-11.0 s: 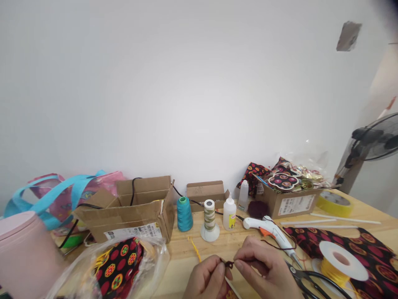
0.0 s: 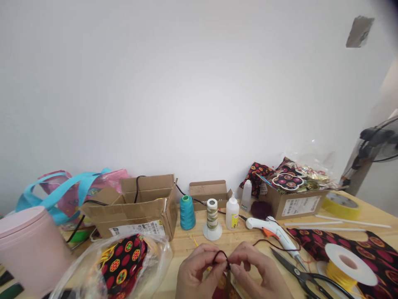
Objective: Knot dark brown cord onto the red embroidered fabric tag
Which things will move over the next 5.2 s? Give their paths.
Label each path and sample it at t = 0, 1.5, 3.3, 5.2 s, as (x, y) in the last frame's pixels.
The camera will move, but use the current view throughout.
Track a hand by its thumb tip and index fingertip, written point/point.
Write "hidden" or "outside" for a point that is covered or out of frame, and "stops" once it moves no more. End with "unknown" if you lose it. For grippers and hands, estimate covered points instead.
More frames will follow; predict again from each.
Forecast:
dark brown cord: (226, 258) (226, 261) (227, 273) (236, 274)
left hand: (226, 260)/(229, 266) (233, 273)/(232, 272) (204, 239)/(216, 235) (238, 275)/outside
right hand: (231, 262)/(228, 271) (229, 269)/(238, 278) (235, 271)/(237, 281) (238, 257)/(239, 268)

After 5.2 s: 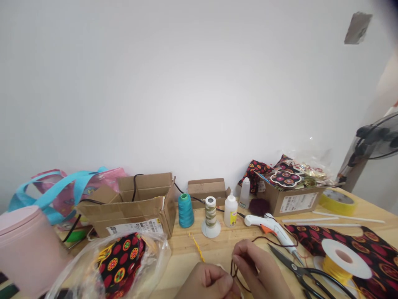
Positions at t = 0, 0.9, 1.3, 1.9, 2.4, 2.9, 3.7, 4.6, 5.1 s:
dark brown cord: (234, 271) (229, 257) (229, 257) (224, 256) (227, 261) (228, 264) (230, 265) (235, 274) (231, 265)
left hand: (236, 272)/outside (229, 255)/(230, 286) (230, 256)/(232, 283) (226, 251)/(226, 282) (229, 255)/(225, 286) (228, 267)/(223, 292) (228, 258)/(224, 285) (228, 263)/(234, 285) (224, 260)/(230, 284)
right hand: (236, 253)/(237, 264) (237, 259)/(233, 260) (235, 260)/(232, 266) (232, 261)/(226, 264) (231, 262)/(228, 269) (229, 266)/(232, 275) (230, 256)/(230, 262) (235, 269)/(242, 279) (235, 251)/(237, 262)

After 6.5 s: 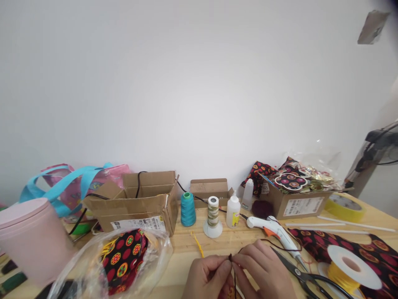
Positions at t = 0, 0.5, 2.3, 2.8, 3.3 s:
dark brown cord: (231, 260) (229, 259) (233, 265) (234, 269) (235, 269)
left hand: (233, 256)/(231, 285) (231, 253)/(231, 276) unknown
right hand: (238, 262)/(233, 268) (236, 264)/(228, 266) (236, 265)/(228, 258) (233, 265)/(236, 272) (232, 267)/(234, 272)

